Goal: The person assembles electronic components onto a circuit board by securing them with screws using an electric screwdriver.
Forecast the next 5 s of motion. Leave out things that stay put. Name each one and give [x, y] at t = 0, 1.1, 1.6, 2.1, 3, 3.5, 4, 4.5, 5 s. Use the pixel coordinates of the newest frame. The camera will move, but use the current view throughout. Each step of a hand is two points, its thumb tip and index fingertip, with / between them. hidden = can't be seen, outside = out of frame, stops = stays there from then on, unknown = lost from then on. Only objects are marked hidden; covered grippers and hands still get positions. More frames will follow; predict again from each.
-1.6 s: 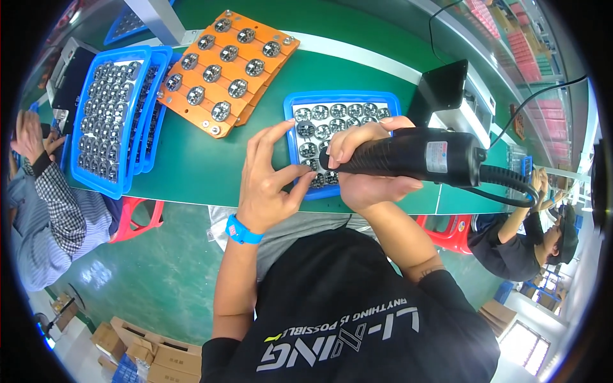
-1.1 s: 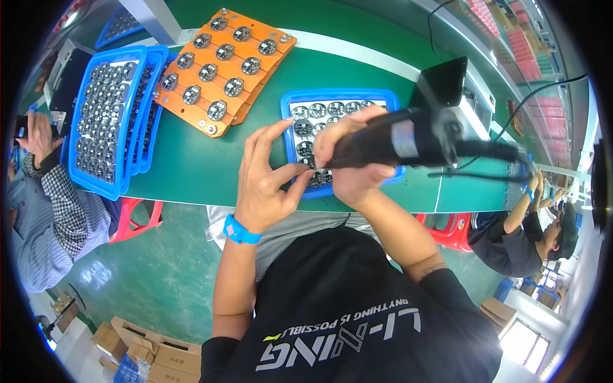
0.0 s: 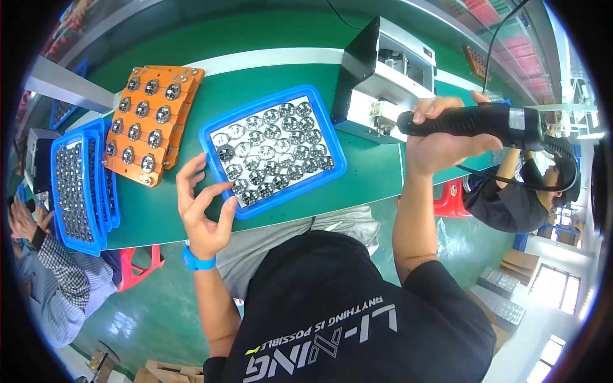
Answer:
black electric screwdriver: [474, 124] [273, 150] [221, 150] [438, 144] [429, 131] [318, 195] [313, 205] [285, 188] [404, 162]
left hand: [235, 199]/[229, 187] [224, 207]/[231, 188] [224, 203]/[229, 193] [234, 208]/[235, 196] [252, 208]/[249, 204] stops
right hand: [503, 149]/[467, 89] [299, 185]/[245, 125] [214, 206]/[204, 148] [485, 205]/[425, 75] [470, 157]/[417, 93] [345, 251]/[303, 139] [353, 254]/[298, 157] [290, 238]/[261, 149] [424, 214]/[387, 98]

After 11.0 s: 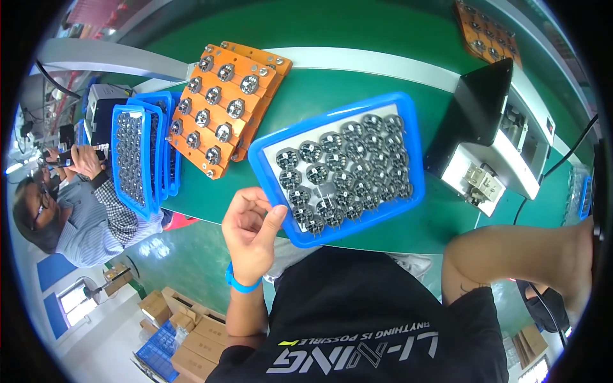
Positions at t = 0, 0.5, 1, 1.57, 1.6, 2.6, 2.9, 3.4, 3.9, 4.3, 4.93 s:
black electric screwdriver: hidden [583, 276] [581, 281] [577, 272] [577, 271] hidden [565, 286] [556, 241] [548, 252] [592, 236] hidden
blue tray of round components: [340, 169] [335, 5] [268, 9] stops
orange jig board with twelve round components: [487, 36] [487, 36] [487, 36] [471, 31] [470, 31] [336, 140] [337, 174] [342, 167] stops
left hand: [285, 207]/[272, 195] [286, 57]/[284, 57] [350, 41]/[342, 32] [419, 10]/[415, 17] [421, 11]/[418, 19] [261, 173]/[266, 166] [271, 192]/[272, 190] [277, 162]/[272, 181] [326, 240]/[327, 229] [340, 244]/[340, 233] [327, 234]/[328, 234]

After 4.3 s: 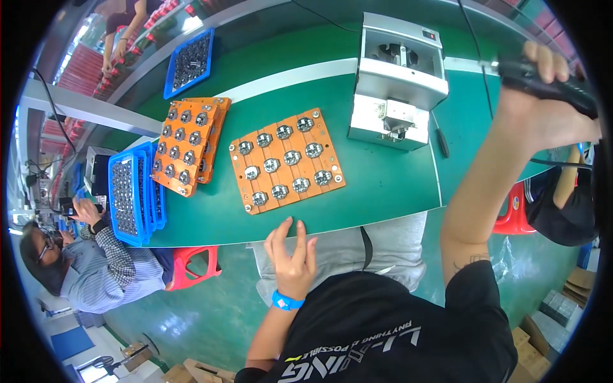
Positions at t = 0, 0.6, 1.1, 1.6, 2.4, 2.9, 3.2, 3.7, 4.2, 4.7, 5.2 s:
black electric screwdriver: [548, 84] [543, 57] [544, 60] [543, 37] [530, 50] [531, 50] [535, 51] [490, 39] [381, 128] [356, 141] [346, 126]
left hand: [310, 238]/[304, 224] [294, 230]/[294, 229] [356, 50]/[367, 39] [288, 220]/[285, 214] [372, 130]/[384, 125] [376, 192]/[380, 182] [384, 90]/[394, 91] [281, 108]/[281, 104] [303, 197]/[311, 182] [307, 200]/[312, 186] [314, 202]/[311, 187]
right hand: [590, 129]/[558, 66] [584, 107]/[547, 40] [586, 120]/[552, 48] [557, 105]/[545, 86] [573, 104]/[533, 45] [581, 100]/[534, 32] unknown

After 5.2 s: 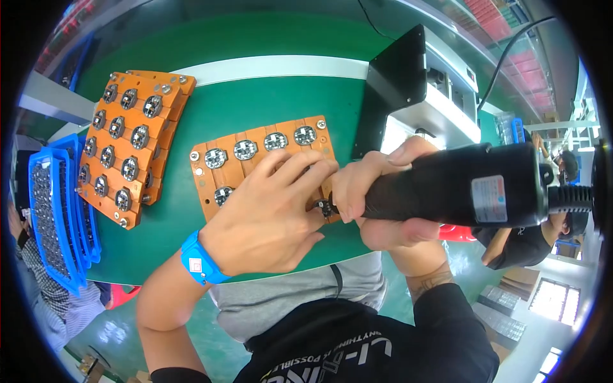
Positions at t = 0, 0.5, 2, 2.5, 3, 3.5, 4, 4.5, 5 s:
black electric screwdriver: [445, 190] [492, 181] [446, 197] [429, 186] [532, 197] [524, 143] [466, 177] [455, 177] [435, 117]
left hand: [316, 240]/[310, 220] [305, 241]/[312, 221] [281, 234]/[308, 217] [283, 207]/[306, 181] [278, 172]/[296, 131] [273, 196]/[300, 157] [283, 214]/[302, 193] [287, 217]/[303, 194] [289, 217]/[304, 193]
right hand: [431, 254]/[382, 145] [516, 234]/[443, 95] [471, 246]/[396, 141] [399, 253]/[358, 151] [550, 249]/[522, 129] [554, 181]/[500, 102] [487, 239]/[420, 115] [459, 243]/[395, 112] [432, 178]/[366, 97]

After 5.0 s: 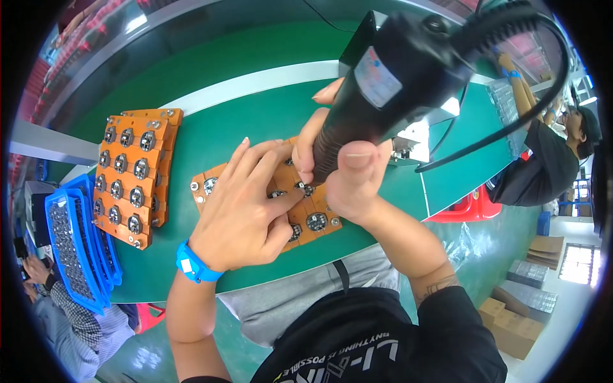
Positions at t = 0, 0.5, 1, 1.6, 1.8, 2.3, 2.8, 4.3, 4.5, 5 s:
black electric screwdriver: [383, 96] [529, 122] [511, 97] [435, 116] [403, 114] [383, 115] [373, 121] [374, 70] [367, 68] [344, 51]
left hand: [280, 219]/[294, 195] [275, 222]/[294, 197] [272, 219]/[294, 193] [268, 219]/[288, 191] [269, 220]/[290, 192] [270, 221]/[289, 196] [267, 223]/[287, 199] [273, 206]/[281, 160] [273, 206]/[282, 161] [278, 203]/[285, 160]
right hand: [375, 157]/[322, 94] [579, 163]/[542, 54] [544, 142]/[480, 50] [475, 197]/[350, 79] [446, 177]/[327, 97] [401, 178]/[311, 107] [377, 190]/[305, 103] [394, 101]/[331, 46] [372, 105]/[322, 52] [334, 88]/[305, 35]

